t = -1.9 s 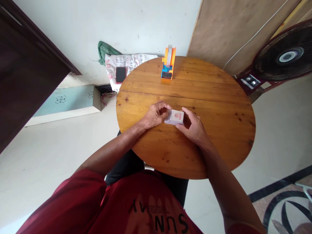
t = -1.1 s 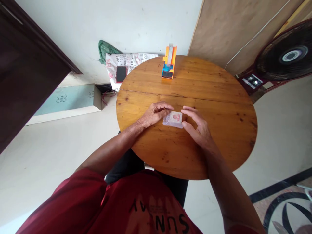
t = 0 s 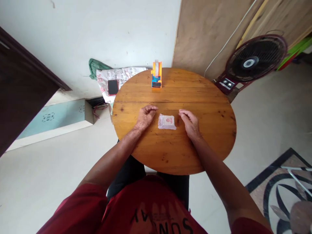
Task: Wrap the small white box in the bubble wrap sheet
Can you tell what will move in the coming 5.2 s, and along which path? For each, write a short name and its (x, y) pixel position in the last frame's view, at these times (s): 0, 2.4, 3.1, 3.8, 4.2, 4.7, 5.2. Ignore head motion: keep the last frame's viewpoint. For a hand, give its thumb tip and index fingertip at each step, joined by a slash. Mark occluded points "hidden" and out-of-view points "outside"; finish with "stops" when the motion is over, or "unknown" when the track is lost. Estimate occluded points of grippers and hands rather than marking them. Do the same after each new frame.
left hand: (155, 112)/(157, 110) (153, 109)/(156, 109) (153, 109)/(156, 109) (160, 111)/(162, 111) (166, 118)/(167, 115) stops
right hand: (181, 114)/(178, 113) (204, 143)/(203, 136) (204, 144)/(203, 137) (174, 131)/(174, 110) (167, 127)/(166, 111) (168, 124)/(167, 118) (172, 116)/(170, 117)

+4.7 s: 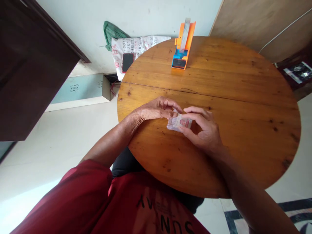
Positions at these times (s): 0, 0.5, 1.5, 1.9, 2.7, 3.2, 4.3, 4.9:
small white box with red logo: (182, 122) (182, 123) (182, 124) (185, 126) (189, 129) (184, 136) (181, 134) (194, 119)
bubble wrap sheet: (179, 122) (179, 123) (179, 124) (183, 123) (193, 123) (195, 124) (188, 125) (198, 109)
left hand: (179, 117)/(182, 115) (178, 117)/(183, 115) (181, 119)/(182, 114) (183, 129)/(190, 110) (182, 139)/(202, 103) (191, 123)/(200, 112) (195, 116)/(187, 113) (183, 97)/(176, 96)
right hand: (181, 126)/(181, 118) (190, 117)/(187, 118) (189, 115)/(188, 118) (197, 111)/(194, 113) (224, 103)/(218, 106) (234, 98)/(226, 101) (187, 118)/(194, 111) (218, 99)/(211, 102)

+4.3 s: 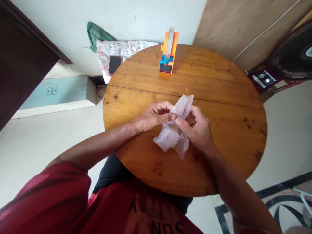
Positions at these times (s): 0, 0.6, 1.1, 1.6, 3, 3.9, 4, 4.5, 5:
small white box with red logo: (170, 136) (181, 121) (181, 121) (181, 121) (181, 121) (181, 121) (181, 121) (182, 122) (181, 118)
bubble wrap sheet: (176, 127) (184, 111) (186, 113) (185, 108) (180, 120) (179, 119) (179, 117) (171, 115) (179, 117)
left hand: (181, 118)/(174, 115) (170, 100)/(163, 99) (174, 118)/(171, 109) (158, 106)/(160, 100) (171, 158)/(167, 158) (172, 128)/(180, 103) (175, 133)/(181, 104) (174, 132)/(182, 105) (173, 138)/(180, 101)
right hand: (175, 120)/(181, 113) (201, 101)/(196, 104) (201, 103)/(199, 107) (208, 103)/(208, 103) (207, 106)/(211, 98) (207, 99)/(211, 91) (210, 100)/(216, 91) (175, 129)/(173, 110) (188, 122)/(189, 107)

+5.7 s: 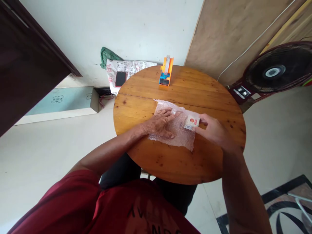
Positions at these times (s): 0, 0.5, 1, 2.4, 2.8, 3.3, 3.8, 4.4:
small white box with red logo: (192, 123) (218, 127) stops
left hand: (172, 138)/(179, 113) (172, 139)/(175, 119) (174, 138)/(179, 111) (173, 128)/(175, 112) (174, 133)/(177, 115) (173, 135)/(177, 115) (169, 134)/(174, 111) (173, 126)/(175, 110)
right hand: (194, 128)/(194, 121) (206, 139)/(201, 133) (180, 122)/(180, 112) (184, 116)/(187, 108) (184, 117)/(186, 110) (178, 124)/(182, 111) (183, 130)/(185, 112) (184, 131)/(184, 112)

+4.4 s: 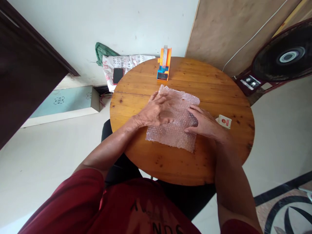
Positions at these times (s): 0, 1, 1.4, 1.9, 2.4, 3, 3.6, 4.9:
small white box with red logo: (224, 122) (224, 122) (224, 122) (224, 122) (224, 122) (224, 122) (224, 122) (164, 121)
left hand: (172, 124)/(175, 107) (173, 140)/(183, 125) (172, 139)/(184, 125) (172, 140)/(182, 126) (179, 118)/(182, 103) (179, 131)/(181, 120) (183, 151)/(189, 132) unknown
right hand: (185, 129)/(185, 108) (189, 118)/(187, 112) (174, 117)/(172, 108) (186, 109)/(190, 99) (187, 109)/(190, 100) (186, 109)/(189, 99) (189, 109)/(190, 102) (162, 130)/(162, 119)

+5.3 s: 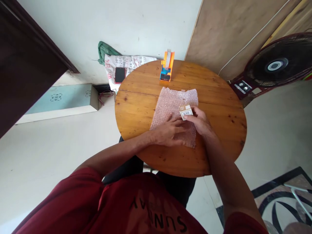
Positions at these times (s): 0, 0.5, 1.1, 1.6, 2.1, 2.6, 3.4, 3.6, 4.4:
small white box with red logo: (186, 112) (178, 117) stops
bubble wrap sheet: (175, 116) (174, 118) (172, 119) (172, 121) (173, 120) (174, 119) (179, 111) (176, 106) (177, 107)
left hand: (183, 141)/(187, 130) (166, 116)/(171, 114) (166, 114)/(171, 114) (166, 114)/(170, 115) (168, 114)/(172, 113) (165, 124)/(171, 115) (171, 123)/(171, 124) (172, 113)/(173, 114) (176, 111)/(173, 111)
right hand: (183, 116)/(184, 111) (178, 123)/(178, 110) (178, 124)/(177, 113) (179, 123)/(177, 114) (179, 123)/(177, 112) (178, 123)/(177, 110) (192, 118)/(184, 108) (190, 126)/(184, 109) (187, 113)/(186, 115)

